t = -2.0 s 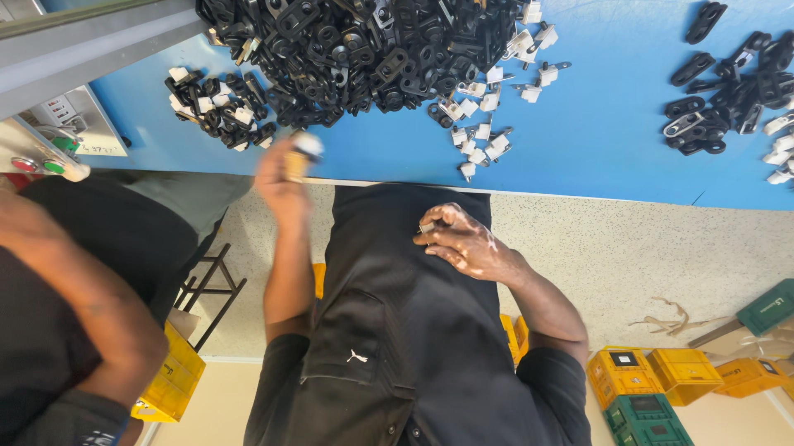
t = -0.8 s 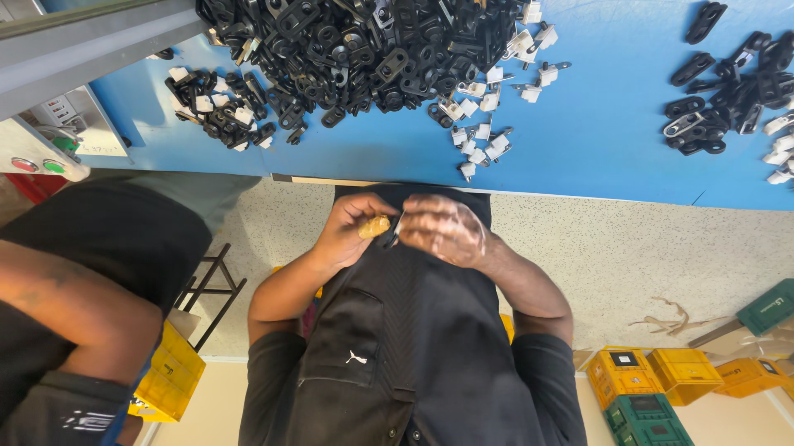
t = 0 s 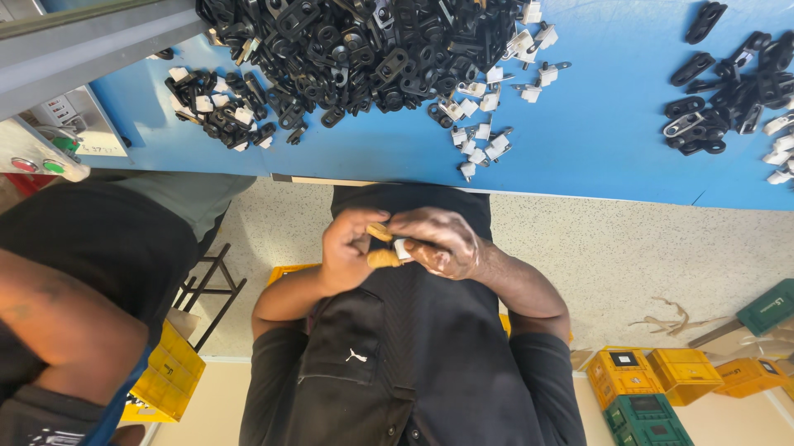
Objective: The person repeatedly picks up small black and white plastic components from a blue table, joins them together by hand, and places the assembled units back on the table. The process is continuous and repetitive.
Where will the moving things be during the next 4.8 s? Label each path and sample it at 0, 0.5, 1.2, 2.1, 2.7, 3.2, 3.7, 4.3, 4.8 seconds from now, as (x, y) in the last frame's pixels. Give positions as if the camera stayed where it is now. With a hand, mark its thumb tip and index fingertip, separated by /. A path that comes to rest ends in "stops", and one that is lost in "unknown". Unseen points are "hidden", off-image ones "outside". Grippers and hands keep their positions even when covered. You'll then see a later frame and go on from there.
white plastic component with pin: (402, 250) (420, 267) (405, 283) (394, 259) (169, 124) (144, 145) stops
black oval plastic component: (393, 244) (399, 259) (396, 269) (383, 249) (167, 117) (148, 137) stops
black oval plastic component: (440, 115) (440, 115) (440, 115) (440, 115) (440, 115) (436, 112) (409, 186) (408, 249) (412, 245)
white plastic component with pin: (490, 102) (490, 102) (490, 102) (490, 102) (490, 102) (488, 103) (453, 256) (437, 256) (421, 257)
left hand: (393, 268)/(383, 227) (381, 266)/(377, 251) (391, 272)/(382, 263) (375, 263)/(374, 230) (173, 129)/(160, 125) (429, 146)/(447, 127) (401, 180)/(411, 167) (406, 250)/(411, 228) (401, 272)/(393, 226)
right hand: (405, 244)/(415, 238) (405, 270)/(413, 262) (396, 283)/(415, 277) (379, 275)/(397, 247) (474, 156)/(496, 137) (482, 107)/(494, 96) (453, 263)/(450, 249) (418, 249)/(424, 247) (409, 270)/(426, 249)

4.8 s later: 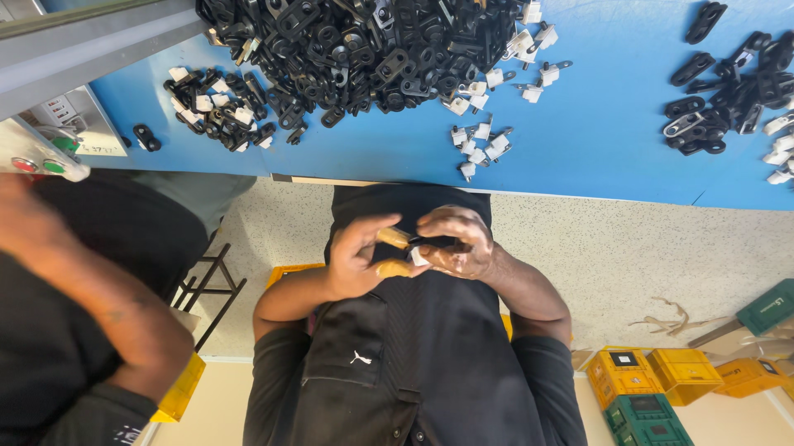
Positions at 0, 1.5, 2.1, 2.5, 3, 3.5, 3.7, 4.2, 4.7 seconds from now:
black oval plastic component: (411, 244) (399, 266) (386, 247) (383, 245) (383, 246) (331, 253) (319, 248) (330, 255) (339, 261)
white plastic component with pin: (419, 256) hidden (398, 262) (393, 258) (367, 259) (346, 259) (338, 260) (341, 262) (344, 264)
left hand: (400, 272)/(392, 226) (389, 290)/(382, 256) (374, 262)/(367, 245) (378, 254)/(365, 247) (344, 243)/(349, 225) (226, 156)/(225, 140) (224, 177)/(224, 152) (322, 254)/(314, 248) (339, 269)/(329, 257)
right hand: (408, 270)/(425, 249) (405, 275)/(411, 274) (391, 259)/(405, 247) (385, 252)/(404, 252) (387, 259)/(388, 251) (358, 256)/(350, 241) (347, 253)/(339, 246) (345, 262)/(338, 253) (349, 259)/(355, 253)

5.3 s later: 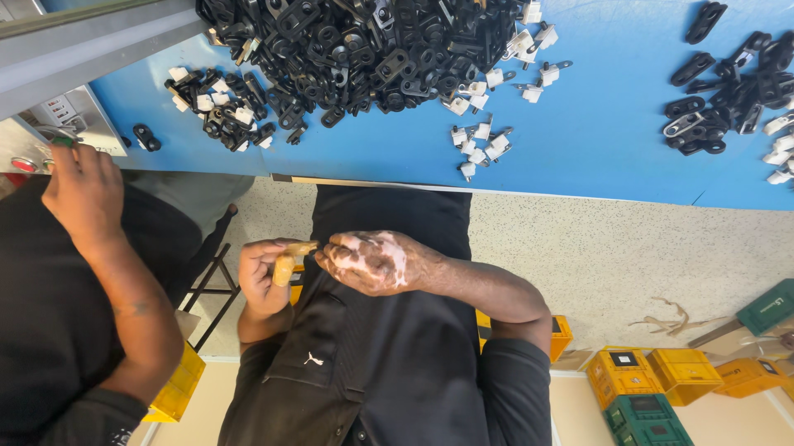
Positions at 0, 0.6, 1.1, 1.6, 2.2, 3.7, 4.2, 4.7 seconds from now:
black oval plastic component: (319, 251) (256, 164) (181, 54) (181, 54) (181, 54) (181, 54) hidden hidden
white plastic component with pin: (292, 207) (255, 164) (198, 76) hidden hidden hidden hidden hidden
white plastic component with pin: (532, 93) (532, 93) (532, 88) (463, 240) (431, 235) hidden (417, 265) (389, 286)
black oval plastic component: hidden hidden hidden (414, 127) (412, 236) (417, 268) (405, 247) (381, 273)
left hand: (291, 264)/(281, 248) (247, 170)/(232, 161) (415, 143)/(417, 127) (408, 143)/(407, 133) (412, 226)/(428, 223) (408, 289)/(400, 255) (408, 257)/(392, 242) (368, 282)/(360, 271)
right hand: (338, 267)/(318, 257) (457, 175)/(453, 171) (528, 98)/(556, 92) (467, 252)/(464, 237) (436, 242)/(439, 235) (420, 290)/(430, 273) (405, 269)/(415, 250) (392, 280)/(400, 265)

